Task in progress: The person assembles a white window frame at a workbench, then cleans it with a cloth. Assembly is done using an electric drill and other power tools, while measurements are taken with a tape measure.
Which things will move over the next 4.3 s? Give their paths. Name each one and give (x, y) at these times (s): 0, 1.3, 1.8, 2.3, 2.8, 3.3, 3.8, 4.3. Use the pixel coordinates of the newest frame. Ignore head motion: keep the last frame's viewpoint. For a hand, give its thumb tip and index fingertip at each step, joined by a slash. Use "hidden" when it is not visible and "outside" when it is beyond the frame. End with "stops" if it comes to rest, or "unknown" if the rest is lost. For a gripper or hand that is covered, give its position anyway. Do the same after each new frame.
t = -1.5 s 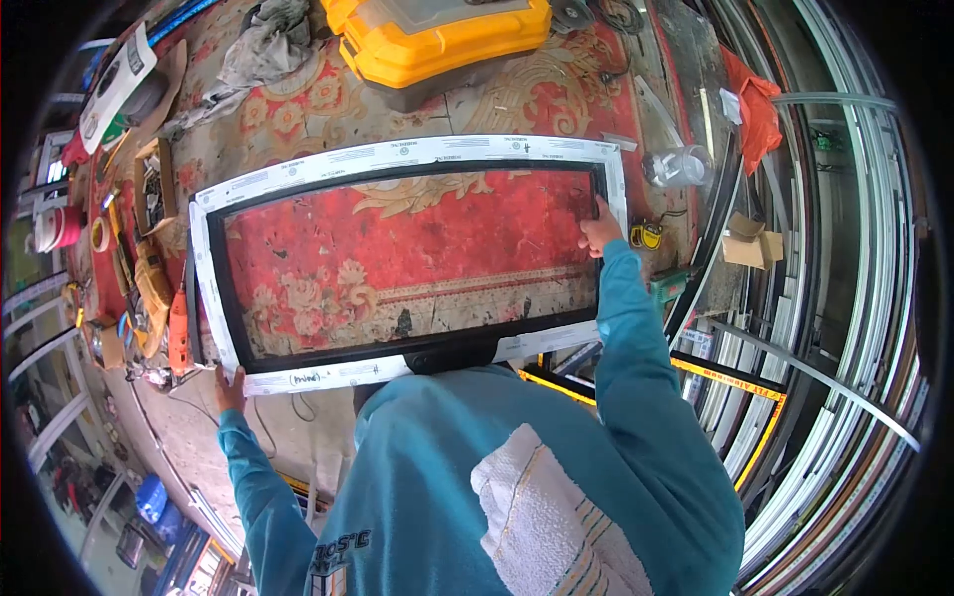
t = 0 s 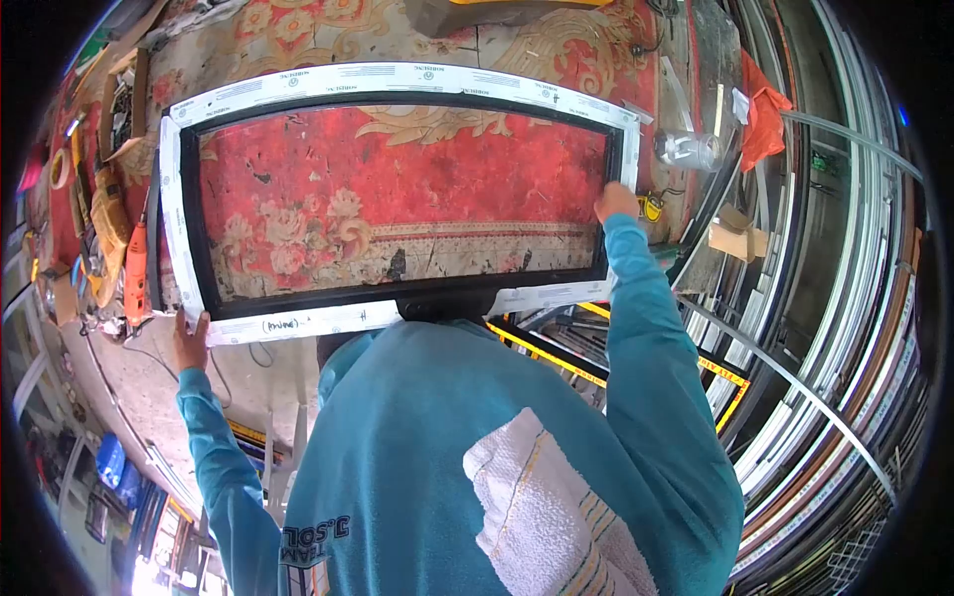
white window frame with black inner edge: (405, 197) (407, 200) (403, 202) (402, 199) (392, 202) (384, 199) (377, 192) (347, 199)
right hand: (601, 197)/(608, 197) (603, 264)/(604, 232) (608, 259)/(610, 251) (576, 272)/(597, 277) (546, 272)/(567, 279) (535, 273)/(546, 275) (643, 72)/(641, 74) (538, 107)/(543, 98)

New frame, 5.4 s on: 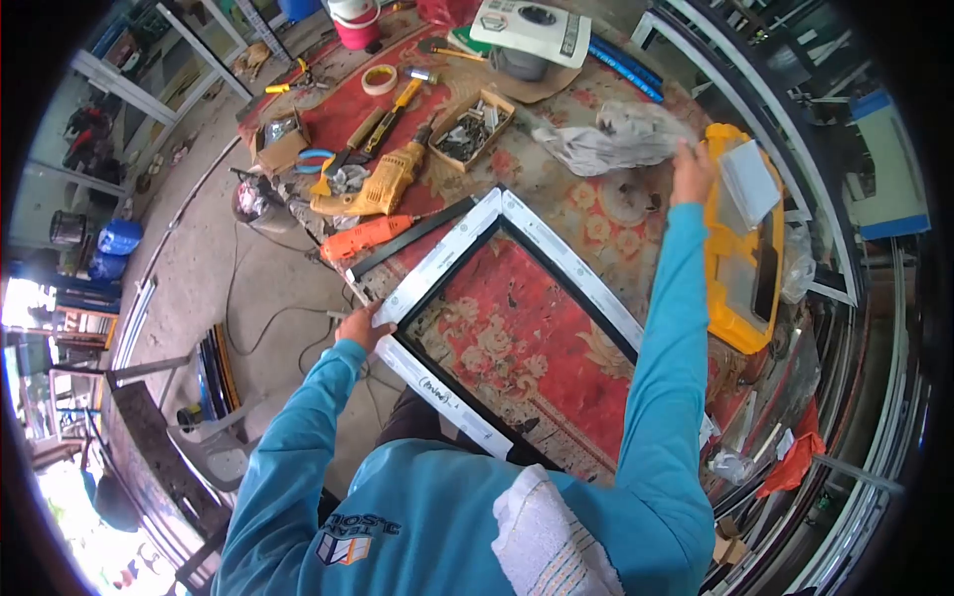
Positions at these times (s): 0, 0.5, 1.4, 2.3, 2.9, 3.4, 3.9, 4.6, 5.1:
white window frame with black inner edge: (529, 343) (520, 351) (520, 351) (510, 346) (515, 364) (540, 383) (543, 372) (545, 355) (549, 350)
grey cloth rag: (619, 142) (671, 367) (587, 454) (597, 440) (632, 421) (592, 369) (549, 293) (494, 334) (491, 336)
left hand: (392, 330)/(380, 300) (538, 340)/(542, 279) (597, 467)/(605, 448) (605, 366)/(647, 328) (632, 344)/(638, 322) (400, 297)/(401, 282) stops
right hand: (683, 144)/(679, 146) (788, 340)/(778, 320) (656, 449)/(679, 459) (678, 427)/(688, 423) (619, 373)/(632, 363) (543, 296)/(561, 281) (489, 248)/(492, 230) (406, 345)/(396, 335) (444, 377)/(432, 359)

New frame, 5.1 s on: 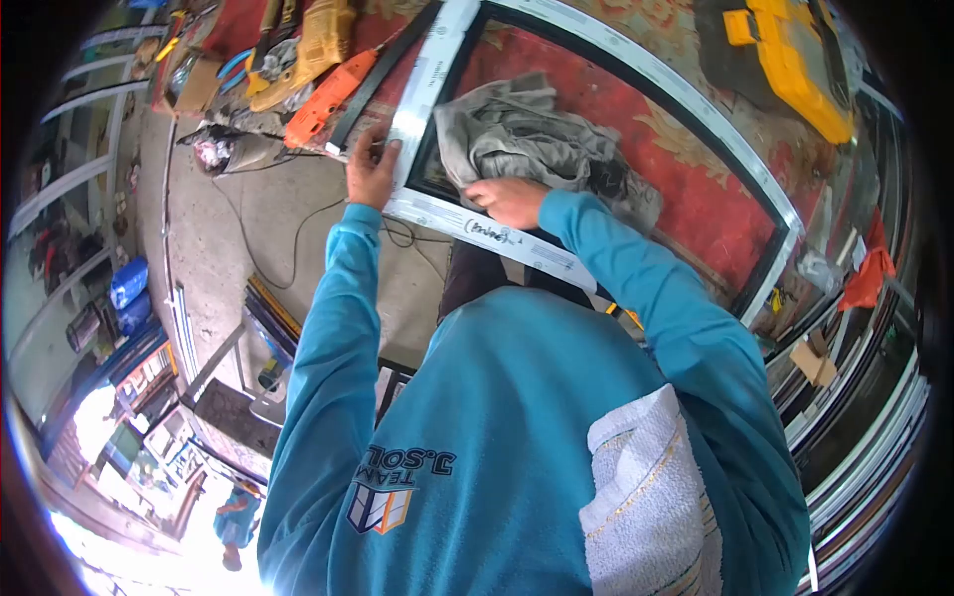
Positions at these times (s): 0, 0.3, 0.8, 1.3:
white window frame with black inner edge: (596, 149) (616, 163) (617, 183) (613, 184)
grey cloth rag: (529, 146) (599, 189) (676, 247) (701, 258)
right hand: (490, 213)/(468, 196) (634, 278)/(614, 262) (718, 328)/(707, 317) (735, 325)/(734, 319)

